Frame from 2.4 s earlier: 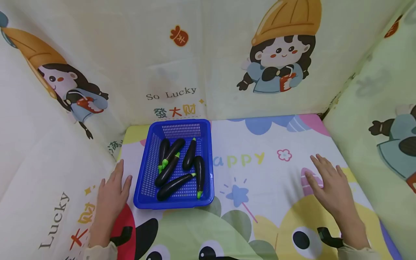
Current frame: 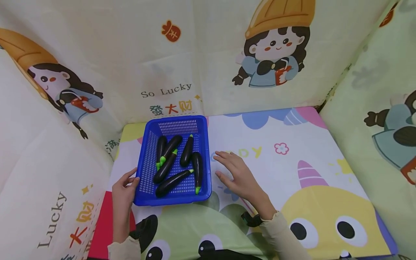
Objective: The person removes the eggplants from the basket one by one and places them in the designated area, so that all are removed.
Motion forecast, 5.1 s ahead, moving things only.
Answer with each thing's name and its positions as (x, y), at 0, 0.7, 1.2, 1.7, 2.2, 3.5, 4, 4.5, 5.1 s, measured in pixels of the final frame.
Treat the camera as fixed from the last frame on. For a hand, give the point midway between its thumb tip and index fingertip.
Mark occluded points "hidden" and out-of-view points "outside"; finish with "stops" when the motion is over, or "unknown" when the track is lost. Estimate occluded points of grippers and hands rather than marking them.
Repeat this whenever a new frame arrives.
dark purple eggplant: (173, 183) (173, 183) (173, 183) (173, 183) (173, 183) (168, 186) (168, 186) (167, 186) (164, 181)
right hand: (214, 166) (180, 173) (167, 170) (164, 173) (163, 178) (167, 185) (168, 185) (167, 183) (165, 178)

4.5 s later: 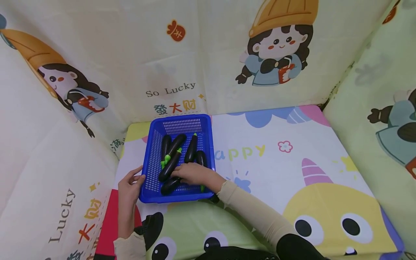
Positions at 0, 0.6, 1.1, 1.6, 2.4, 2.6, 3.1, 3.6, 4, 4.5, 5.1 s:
dark purple eggplant: (174, 183) (170, 177) (177, 158) (200, 142) (241, 136) (245, 137) (255, 136) (267, 135) (280, 137) (289, 139) (293, 142)
right hand: (172, 181) (171, 176) (181, 160) (204, 143) (243, 137) (248, 138) (257, 138) (269, 136) (283, 136) (293, 139) (297, 143)

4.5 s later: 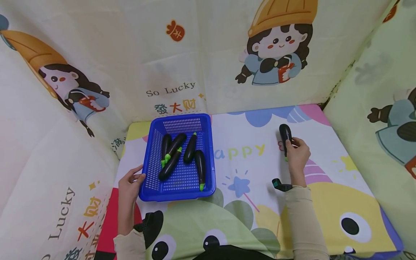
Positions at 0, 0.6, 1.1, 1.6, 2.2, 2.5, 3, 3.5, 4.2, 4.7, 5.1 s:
right hand: (292, 138) (296, 142) (300, 143) (301, 141) (287, 139) (272, 138) (246, 142) (225, 144) (200, 157) (196, 166) (195, 171)

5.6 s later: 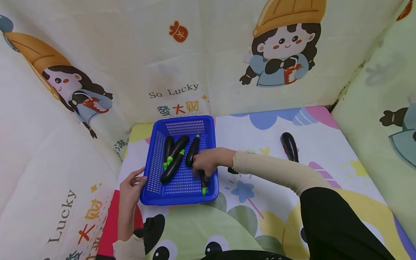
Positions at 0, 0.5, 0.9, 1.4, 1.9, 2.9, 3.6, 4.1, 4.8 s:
dark purple eggplant: (203, 177) (204, 178) (204, 178) (202, 176) (192, 168) (204, 145) (230, 137) (252, 137) (269, 140)
right hand: (200, 181) (202, 182) (202, 183) (199, 182) (189, 172) (201, 145) (228, 137) (250, 135) (269, 138)

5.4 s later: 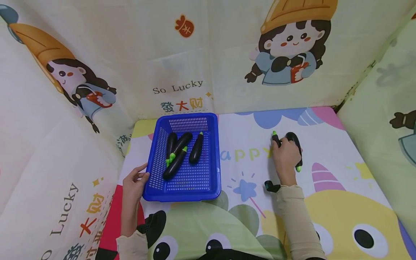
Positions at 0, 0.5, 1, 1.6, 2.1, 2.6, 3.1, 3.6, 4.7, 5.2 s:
dark purple eggplant: (278, 142) (278, 143) (278, 142) (284, 150) stops
right hand: (280, 142) (280, 141) (277, 138) (252, 138) (229, 139) (203, 146) (195, 148) (191, 149) (193, 154) (195, 155)

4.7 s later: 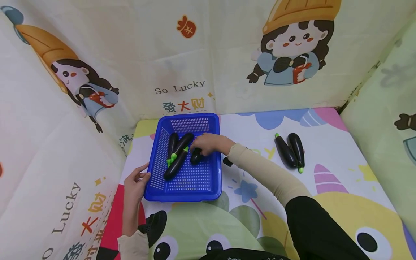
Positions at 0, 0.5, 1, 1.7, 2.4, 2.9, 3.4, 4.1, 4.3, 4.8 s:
dark purple eggplant: (197, 155) (198, 156) (196, 155) (188, 141) (204, 129) (226, 133) (248, 139) (264, 143) (266, 144) (271, 146)
right hand: (194, 154) (196, 155) (194, 154) (186, 140) (204, 128) (226, 132) (249, 139) (266, 144) (267, 145) (273, 147)

